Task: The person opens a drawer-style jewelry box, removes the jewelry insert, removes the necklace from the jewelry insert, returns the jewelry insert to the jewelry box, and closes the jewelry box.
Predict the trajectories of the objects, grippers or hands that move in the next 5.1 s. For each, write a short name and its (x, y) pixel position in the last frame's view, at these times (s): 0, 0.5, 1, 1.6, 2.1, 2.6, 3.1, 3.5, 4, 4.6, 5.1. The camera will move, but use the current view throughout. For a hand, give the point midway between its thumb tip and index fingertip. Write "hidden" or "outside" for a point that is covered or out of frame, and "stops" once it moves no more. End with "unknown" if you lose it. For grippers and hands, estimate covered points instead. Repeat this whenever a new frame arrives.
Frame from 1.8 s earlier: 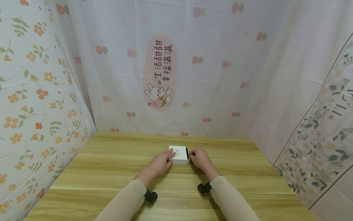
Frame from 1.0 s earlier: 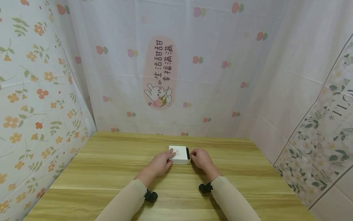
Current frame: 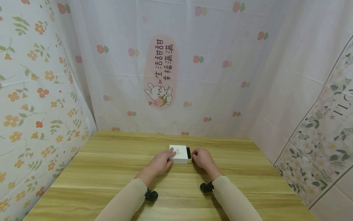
right hand: (194, 156) (195, 156) (196, 156) (197, 156) (199, 156) (200, 156) (201, 157) (201, 157) stops

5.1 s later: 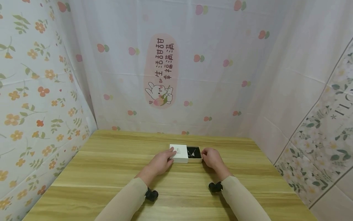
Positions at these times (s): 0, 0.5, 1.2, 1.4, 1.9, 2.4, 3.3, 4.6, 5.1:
right hand: (205, 156) (205, 156) (205, 156) (206, 153) (201, 151) (200, 153) (200, 154) (200, 150) (200, 150)

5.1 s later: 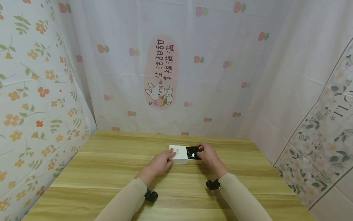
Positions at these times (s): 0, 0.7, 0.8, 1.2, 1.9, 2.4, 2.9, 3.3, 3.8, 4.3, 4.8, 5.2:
black square jewelry insert: (193, 153) (194, 152) (194, 152) (195, 150) (193, 142) (192, 137) (189, 136) (185, 137) (182, 137) stops
silver pendant necklace: (193, 155) (194, 154) (193, 153) (195, 151) (193, 143) (192, 139) (189, 139) (185, 139) (182, 140) stops
left hand: (176, 158) (176, 158) (176, 158) (176, 158) (176, 158) (176, 157) (176, 158) (176, 157) (176, 158) (175, 154) (171, 140) (174, 138)
right hand: (199, 150) (200, 150) (201, 149) (203, 146) (203, 140) (202, 135) (199, 134) (194, 135) (192, 135) stops

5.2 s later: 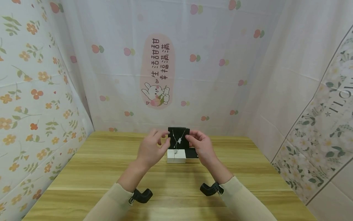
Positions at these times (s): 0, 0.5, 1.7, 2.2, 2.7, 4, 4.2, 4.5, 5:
black square jewelry insert: (179, 138) (179, 138) (180, 137) (181, 138) (180, 142) (178, 143) (177, 143) stops
silver pendant necklace: (179, 141) (179, 141) (182, 140) (184, 138) (182, 133) (172, 120) (170, 119) (167, 117) (165, 116)
left hand: (171, 138) (182, 144) (183, 143) (185, 142) (182, 134) (167, 109) (164, 106) (160, 102) (155, 99)

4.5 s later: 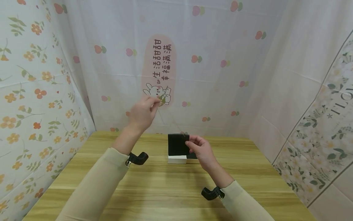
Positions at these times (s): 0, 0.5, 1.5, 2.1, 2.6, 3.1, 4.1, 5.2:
silver pendant necklace: (168, 117) (167, 117) (158, 122) (147, 134) (138, 140) (133, 148) (134, 156) (137, 156)
left hand: (161, 103) (156, 99) (150, 108) (142, 117) (135, 124) (131, 131) (128, 155) (133, 152)

